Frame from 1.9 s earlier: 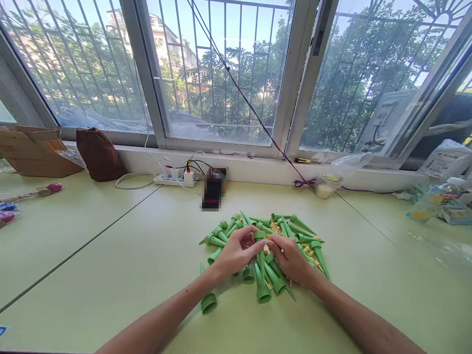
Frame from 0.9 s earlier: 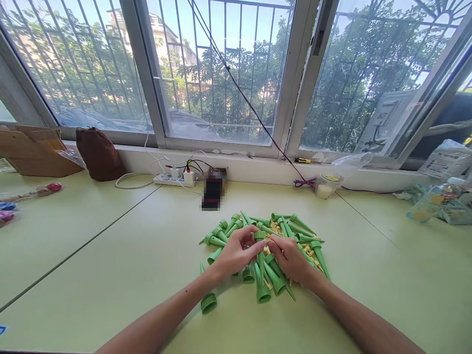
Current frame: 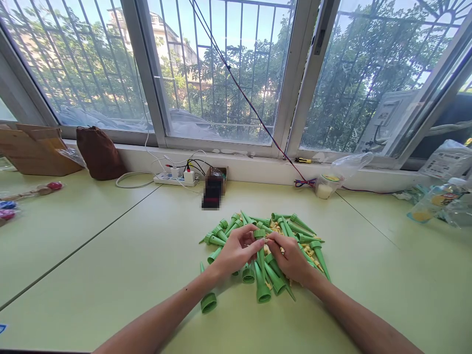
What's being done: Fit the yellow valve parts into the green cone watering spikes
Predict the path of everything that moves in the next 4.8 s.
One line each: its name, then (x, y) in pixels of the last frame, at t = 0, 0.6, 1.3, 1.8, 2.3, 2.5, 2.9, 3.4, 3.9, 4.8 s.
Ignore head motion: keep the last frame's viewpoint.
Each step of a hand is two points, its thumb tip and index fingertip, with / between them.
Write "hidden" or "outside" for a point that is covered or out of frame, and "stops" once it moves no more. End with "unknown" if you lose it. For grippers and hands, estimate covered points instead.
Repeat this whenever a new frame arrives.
right hand: (268, 241)/(269, 251) (269, 241)/(266, 243) (270, 237)/(273, 252) (271, 237)/(267, 234) (272, 239)/(270, 243) (273, 239)/(275, 251) (272, 236)/(278, 252) (270, 237)/(280, 252) (269, 236)/(277, 252) (266, 239)/(269, 251)

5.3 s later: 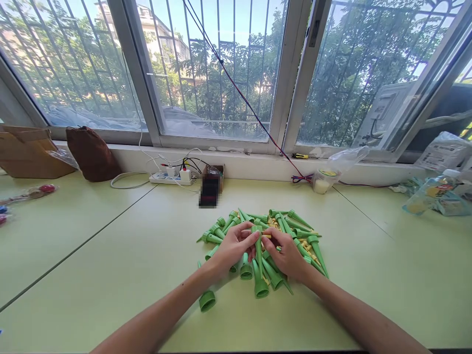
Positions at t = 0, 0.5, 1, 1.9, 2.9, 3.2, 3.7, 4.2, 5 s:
right hand: (264, 237)/(263, 246) (263, 238)/(262, 245) (270, 226)/(266, 225) (267, 237)/(264, 244) (271, 237)/(262, 234) (271, 236)/(262, 226) (271, 235)/(260, 231) (270, 235)/(263, 237) (269, 232)/(259, 233)

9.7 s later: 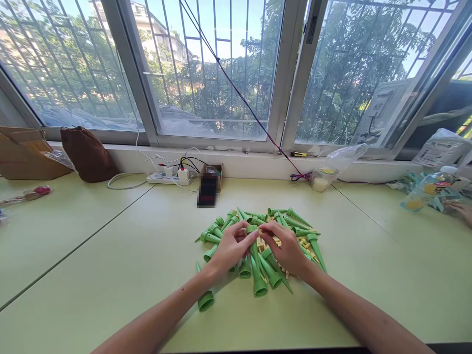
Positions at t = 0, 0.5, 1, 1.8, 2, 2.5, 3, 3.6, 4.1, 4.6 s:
right hand: (263, 234)/(259, 233) (263, 233)/(258, 233) (263, 234)/(259, 233) (263, 234)/(259, 234) (263, 234)/(258, 234) (263, 235)/(258, 234) (262, 235)/(259, 234) (264, 232)/(261, 235) (265, 231)/(266, 242) (263, 236)/(259, 234)

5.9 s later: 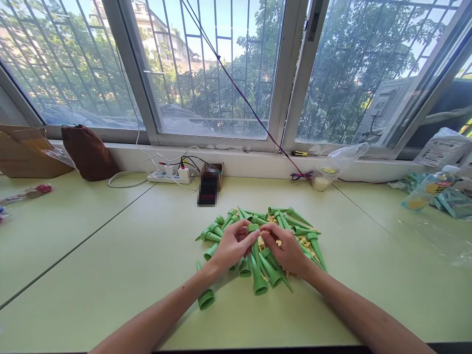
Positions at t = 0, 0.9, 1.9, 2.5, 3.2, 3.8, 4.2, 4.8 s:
right hand: (263, 233)/(259, 236) (264, 233)/(260, 238) (263, 234)/(266, 245) (263, 234)/(269, 247) stops

